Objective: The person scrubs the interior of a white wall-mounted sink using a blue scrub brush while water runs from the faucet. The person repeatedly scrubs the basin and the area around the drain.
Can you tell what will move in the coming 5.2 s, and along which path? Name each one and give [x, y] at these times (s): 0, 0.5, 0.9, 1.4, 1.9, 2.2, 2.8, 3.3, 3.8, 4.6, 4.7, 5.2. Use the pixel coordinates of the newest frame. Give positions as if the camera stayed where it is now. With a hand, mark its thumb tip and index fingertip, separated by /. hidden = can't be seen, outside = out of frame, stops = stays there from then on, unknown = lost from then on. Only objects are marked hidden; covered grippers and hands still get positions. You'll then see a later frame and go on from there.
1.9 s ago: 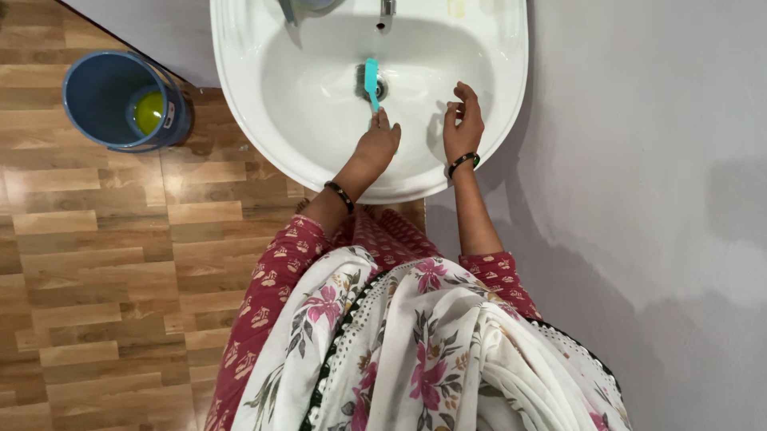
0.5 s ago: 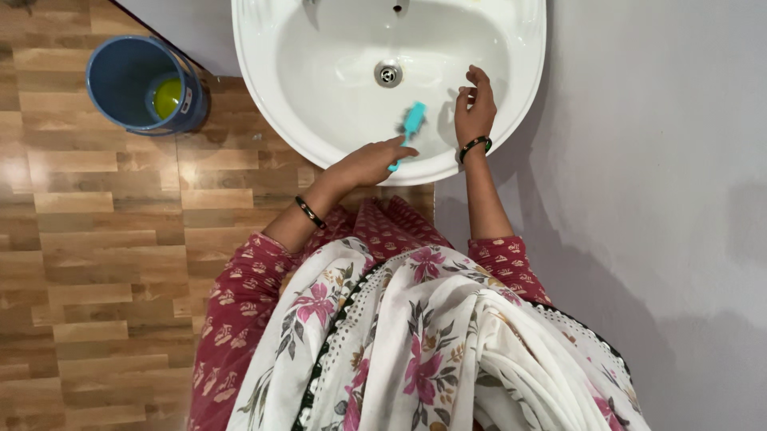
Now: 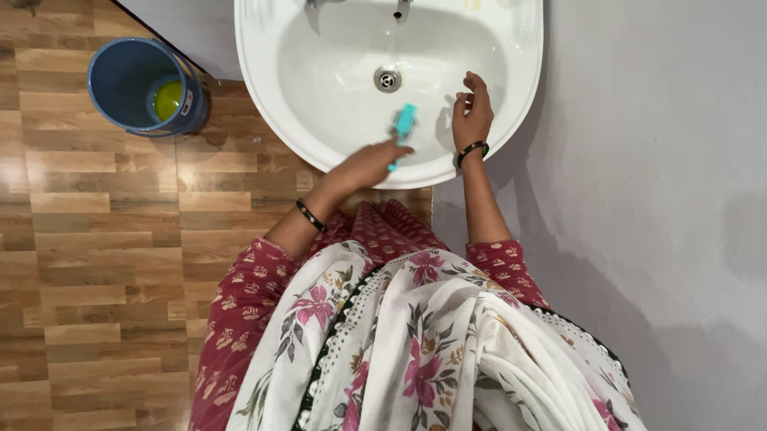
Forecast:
turquoise scrub brush: [400, 138] [370, 117] [368, 118] [344, 107] [365, 118] [345, 98] [429, 121] [385, 103] [357, 97] [365, 114] [349, 109] [394, 136]
left hand: [383, 165]/[404, 153] [370, 147]/[381, 135] [369, 150]/[380, 135] [368, 146]/[371, 136] [384, 144]/[390, 132] [361, 136]/[370, 117] [404, 149]/[431, 139] [397, 142]/[400, 122] [372, 136]/[383, 120] [374, 144]/[386, 127] [363, 145]/[367, 132] [405, 159]/[409, 152]
right hand: [464, 95]/[471, 74] [462, 96]/[469, 74] [463, 97]/[470, 75] [462, 99]/[468, 78] [464, 96]/[470, 76] [465, 98]/[471, 77] [464, 101]/[478, 72] [462, 101]/[472, 78] [447, 105]/[446, 86] stops

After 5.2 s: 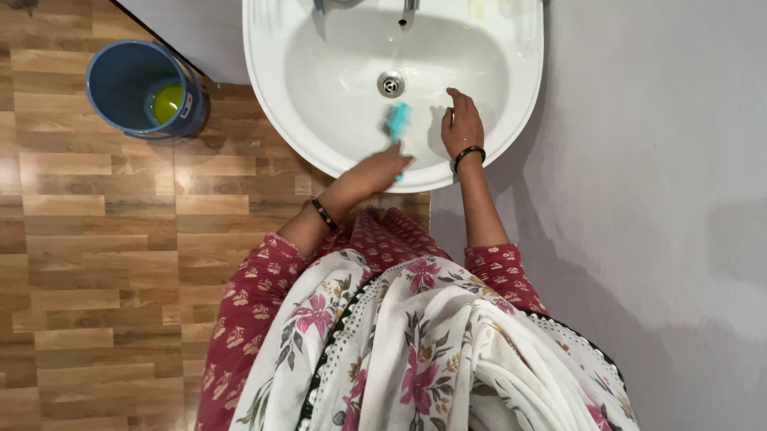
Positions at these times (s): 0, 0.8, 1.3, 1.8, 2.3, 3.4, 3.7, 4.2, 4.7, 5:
turquoise scrub brush: [395, 142] [391, 136] [420, 144] [401, 112] [381, 118] [406, 127] [444, 110] [433, 105] [389, 123] [441, 115]
left hand: [406, 165]/[410, 159] [395, 166]/[406, 155] [396, 176]/[425, 161] [409, 140]/[401, 115] [377, 151]/[396, 139] [345, 119]/[349, 104] [350, 120]/[353, 104] [366, 127]/[372, 110] [372, 128]/[378, 111] [372, 128]/[379, 111]
right hand: [451, 111]/[450, 91] [449, 111]/[449, 90] [449, 113]/[448, 92] [452, 113]/[455, 92] [451, 110]/[453, 90] [414, 155]/[401, 140] [443, 136]/[434, 117] [435, 127]/[426, 111] [405, 146]/[388, 133] [440, 137]/[432, 122]

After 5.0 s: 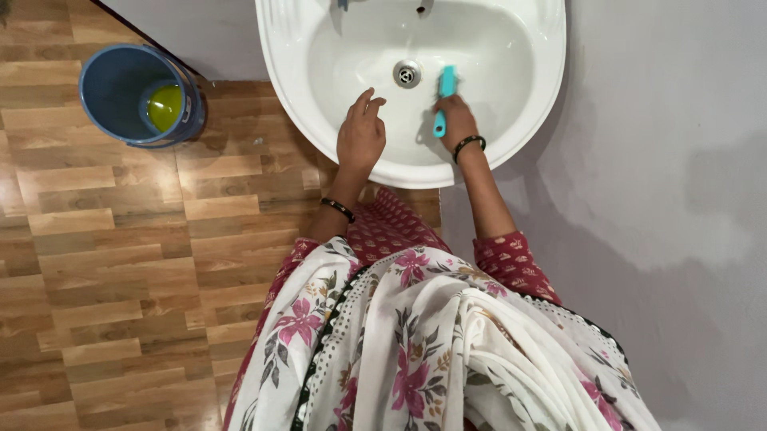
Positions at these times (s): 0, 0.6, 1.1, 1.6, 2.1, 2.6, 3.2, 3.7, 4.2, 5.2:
turquoise scrub brush: [445, 102] [415, 134] [440, 111] [456, 86] [440, 91] [414, 115] [421, 116] [457, 103] [455, 103] [402, 121]
left hand: [375, 120]/[381, 102] [372, 116]/[378, 97] [374, 119]/[383, 90] [377, 121]/[382, 85] [388, 114]/[394, 96] [381, 109]/[383, 91] [377, 108]/[381, 103] [378, 104]/[378, 106] [383, 98]/[383, 97] [384, 102]/[384, 96]
right hand: [445, 124]/[436, 109] [422, 144]/[416, 142] [445, 125]/[435, 119] [453, 112]/[445, 95] [440, 119]/[430, 99] [427, 136]/[414, 121] [429, 135]/[418, 125] [451, 137]/[441, 118] [451, 127]/[442, 112] [417, 140]/[405, 129]

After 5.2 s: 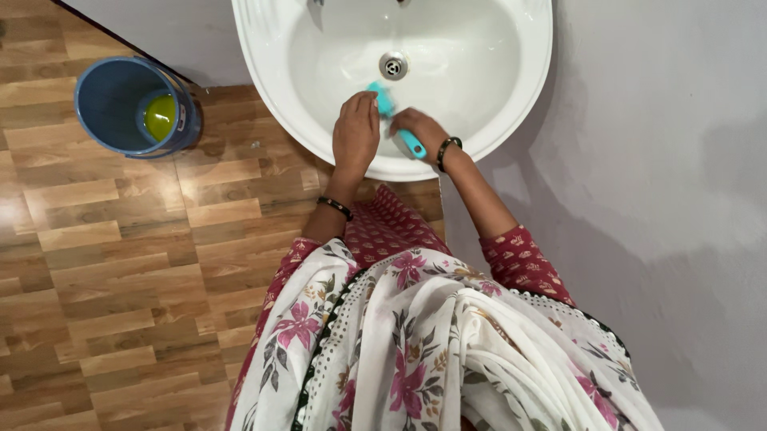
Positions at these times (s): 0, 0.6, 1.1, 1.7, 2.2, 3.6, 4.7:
turquoise scrub brush: [395, 121] [383, 101] [391, 118] [444, 109] [444, 112] [415, 120] [396, 141]
left hand: [375, 103]/[375, 97] [377, 107]/[376, 94] [378, 108]/[376, 95] [378, 107]/[377, 96] [377, 106]/[376, 96] [370, 114]/[367, 106] [359, 120]/[356, 112]
right hand: [412, 140]/[399, 129] [388, 121]/[377, 109] [405, 139]/[388, 124] [438, 140]/[426, 117] [437, 144]/[427, 123] [417, 139]/[408, 130] [406, 155]/[393, 146]

